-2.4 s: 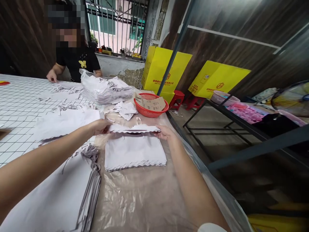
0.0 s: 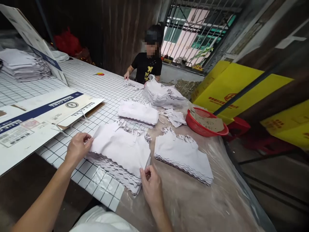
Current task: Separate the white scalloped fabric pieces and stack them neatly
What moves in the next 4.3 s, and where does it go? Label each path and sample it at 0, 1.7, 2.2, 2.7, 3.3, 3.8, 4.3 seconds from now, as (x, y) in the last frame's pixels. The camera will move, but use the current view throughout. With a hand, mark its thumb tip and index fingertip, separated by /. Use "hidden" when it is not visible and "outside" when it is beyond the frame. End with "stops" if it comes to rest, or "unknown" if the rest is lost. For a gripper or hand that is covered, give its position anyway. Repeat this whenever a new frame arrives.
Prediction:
white scalloped fabric piece: (121, 148) (147, 189) (209, 116) (196, 126) (187, 154) (185, 158) (179, 154)
right hand: (142, 168)/(145, 177) (228, 210)/(214, 209) (238, 125)/(236, 124) (216, 134)/(215, 133) (209, 168)/(214, 175) (211, 172)/(214, 174) (199, 162)/(204, 159)

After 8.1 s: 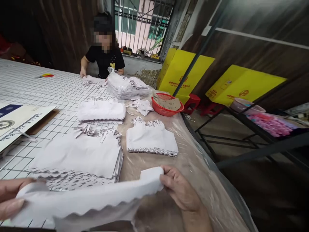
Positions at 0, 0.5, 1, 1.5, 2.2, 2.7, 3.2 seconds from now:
white scalloped fabric piece: (92, 200) (156, 100) (154, 115) (152, 134) (152, 138) stops
white scalloped fabric piece: (80, 155) (80, 155) (80, 155) (80, 155) (80, 155) (78, 153) (74, 153)
right hand: (157, 173)/(154, 176) (179, 105)/(178, 103) (174, 115)/(172, 114) (174, 141)/(177, 143) (153, 150)/(155, 154) (110, 162)/(115, 168) (107, 165)/(115, 172)

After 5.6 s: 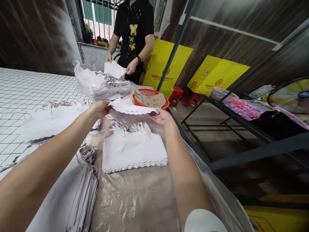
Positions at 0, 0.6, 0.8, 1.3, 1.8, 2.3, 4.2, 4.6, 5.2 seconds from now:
white scalloped fabric piece: (133, 108) (134, 145) (133, 148) stops
white scalloped fabric piece: (60, 197) (60, 197) (60, 197) (60, 197) outside outside outside (77, 147) (133, 113)
left hand: (110, 105)/(112, 103) (112, 159)/(104, 162) (112, 163)/(101, 165) (64, 160)/(64, 164) outside outside unknown
right hand: (155, 110)/(153, 110) (161, 146)/(166, 151) (160, 150)/(165, 156) (146, 161)/(152, 163) (53, 211)/(73, 210) (76, 216)/(90, 218) outside (156, 122)/(155, 127) (154, 112)/(153, 110)

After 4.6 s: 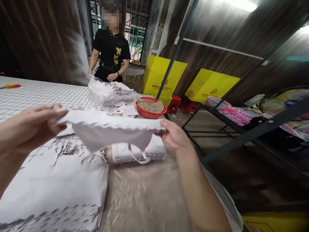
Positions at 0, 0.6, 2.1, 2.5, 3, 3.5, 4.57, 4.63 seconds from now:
white scalloped fabric piece: (113, 129) (137, 117) (138, 144) stops
white scalloped fabric piece: (58, 184) (58, 184) (50, 184) (27, 194) (22, 204) (35, 198) outside outside
left hand: (76, 102)/(64, 110) (124, 112)/(122, 109) (11, 183)/(1, 184) outside outside (5, 206)/outside unknown
right hand: (157, 119)/(156, 122) (155, 116)/(154, 115) (97, 186)/(105, 187) (92, 191)/(103, 191) (98, 198)/(107, 196) (103, 196)/(105, 189) outside outside

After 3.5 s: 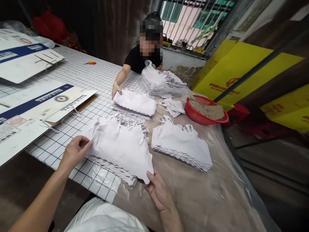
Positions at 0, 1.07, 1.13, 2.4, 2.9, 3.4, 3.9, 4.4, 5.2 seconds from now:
white scalloped fabric piece: (120, 148) (119, 194) (117, 193) (220, 105) (196, 108) (193, 117) (191, 140) (186, 143) (178, 143)
white scalloped fabric piece: hidden (114, 138) (114, 138) (114, 138) (114, 138) (114, 138) (114, 138) (114, 138) (120, 141)
right hand: (147, 172)/(146, 167) (149, 205)/(146, 214) (148, 209)/(145, 215) (283, 118)/(274, 118) (218, 113)/(216, 112) (216, 127)/(214, 126) (213, 155)/(213, 159) (210, 161)/(213, 166) (138, 155)/(142, 163)

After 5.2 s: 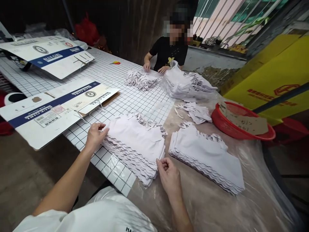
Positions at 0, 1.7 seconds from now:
white scalloped fabric piece: (135, 140) (135, 154)
left hand: (108, 128)/(106, 128) (106, 147)/(103, 151)
right hand: (157, 158)/(160, 166) (167, 170)/(165, 177)

